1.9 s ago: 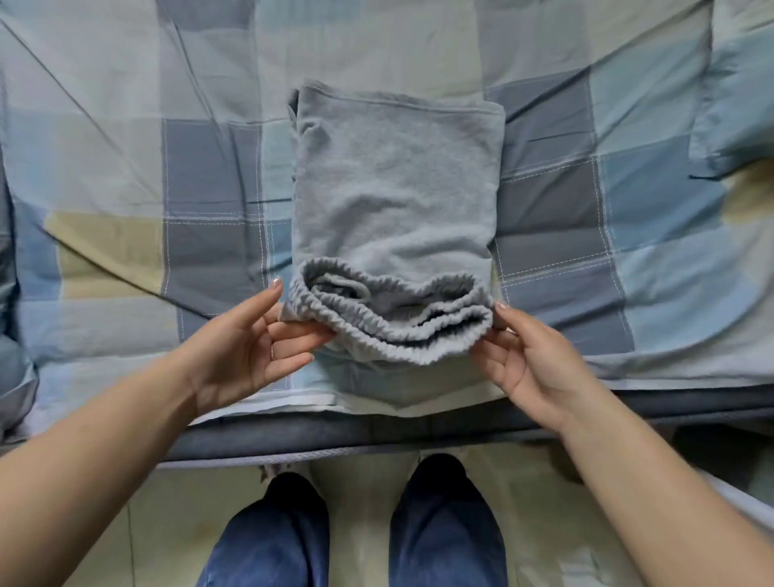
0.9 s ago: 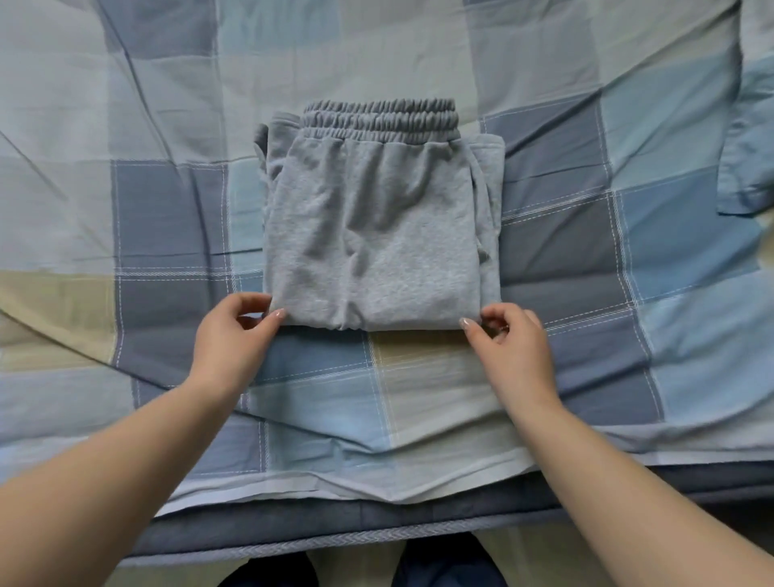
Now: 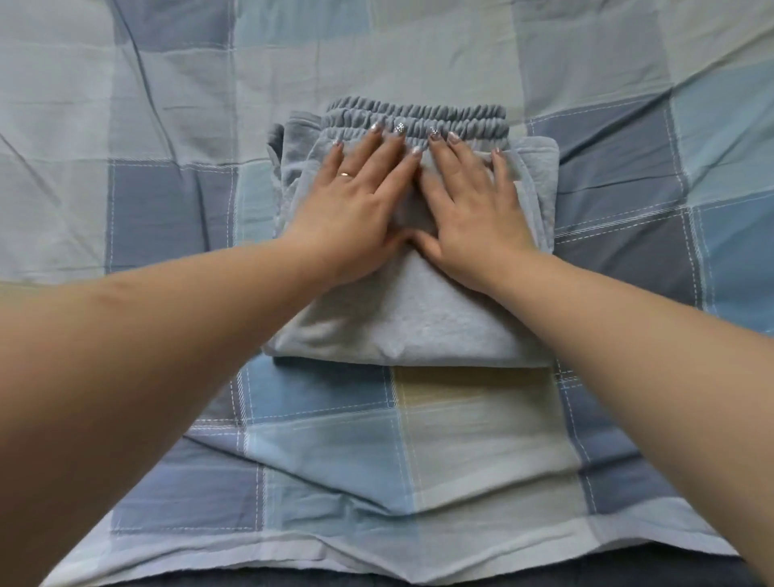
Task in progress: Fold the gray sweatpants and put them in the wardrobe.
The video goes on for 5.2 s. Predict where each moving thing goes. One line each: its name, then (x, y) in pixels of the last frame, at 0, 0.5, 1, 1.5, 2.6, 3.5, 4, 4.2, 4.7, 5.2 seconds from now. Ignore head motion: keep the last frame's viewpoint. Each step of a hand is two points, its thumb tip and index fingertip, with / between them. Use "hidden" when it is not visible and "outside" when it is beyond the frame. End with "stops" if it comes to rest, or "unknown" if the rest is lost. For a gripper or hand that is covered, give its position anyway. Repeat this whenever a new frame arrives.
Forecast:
gray sweatpants: (411, 242) (412, 241) (408, 240) (425, 278) hidden hidden hidden hidden hidden hidden
left hand: (411, 224)/(406, 148) (342, 215)/(291, 147) (355, 225)/(339, 227) (257, 223)/(309, 205) unknown
right hand: (410, 228)/(424, 151) (495, 218)/(546, 149) (466, 231)/(475, 215) (616, 277)/(594, 228) unknown

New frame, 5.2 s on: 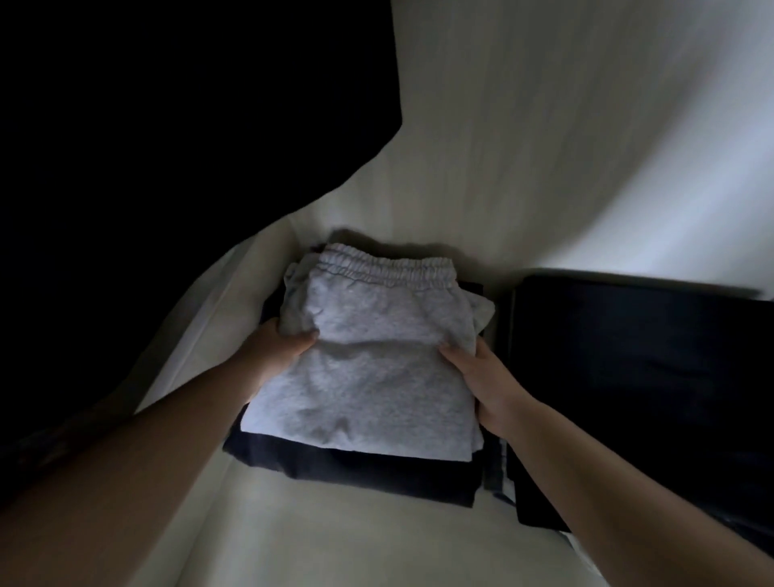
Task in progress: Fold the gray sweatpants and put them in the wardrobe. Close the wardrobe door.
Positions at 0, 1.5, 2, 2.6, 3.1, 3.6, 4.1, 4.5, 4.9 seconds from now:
gray sweatpants: (375, 357) (385, 372) (345, 428) (345, 428) (345, 428) (345, 428) (345, 428) (345, 428) hidden
left hand: (325, 331)/(315, 323) (375, 330)/(375, 303) (351, 408)/(361, 400) unknown
right hand: (433, 337)/(443, 322) (435, 331)/(430, 315) (481, 393)/(461, 371) unknown

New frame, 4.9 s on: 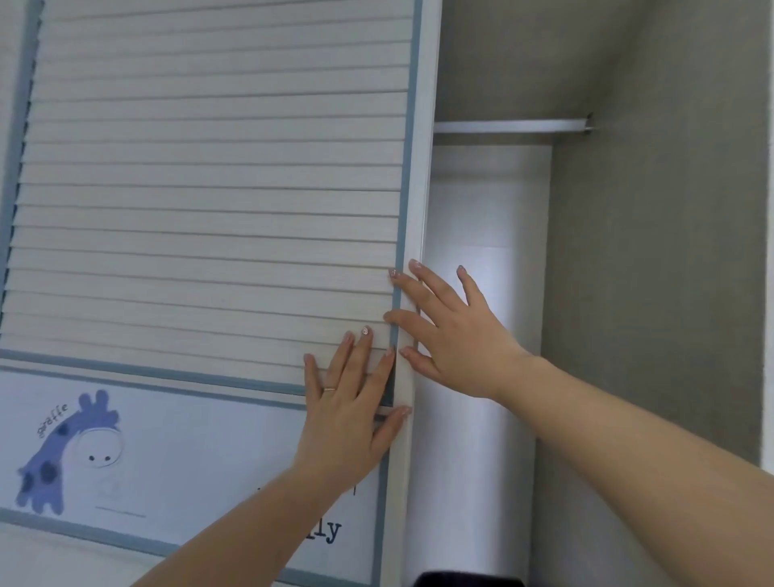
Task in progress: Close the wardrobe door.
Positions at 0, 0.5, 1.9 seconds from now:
white sliding wardrobe door with giraffe picture: (206, 303) (315, 306) (482, 325)
left hand: (403, 398)/(389, 349) (522, 417)/(498, 364) (725, 443)/(690, 384)
right hand: (405, 344)/(398, 314) (532, 363)/(513, 320) (736, 390)/(714, 332)

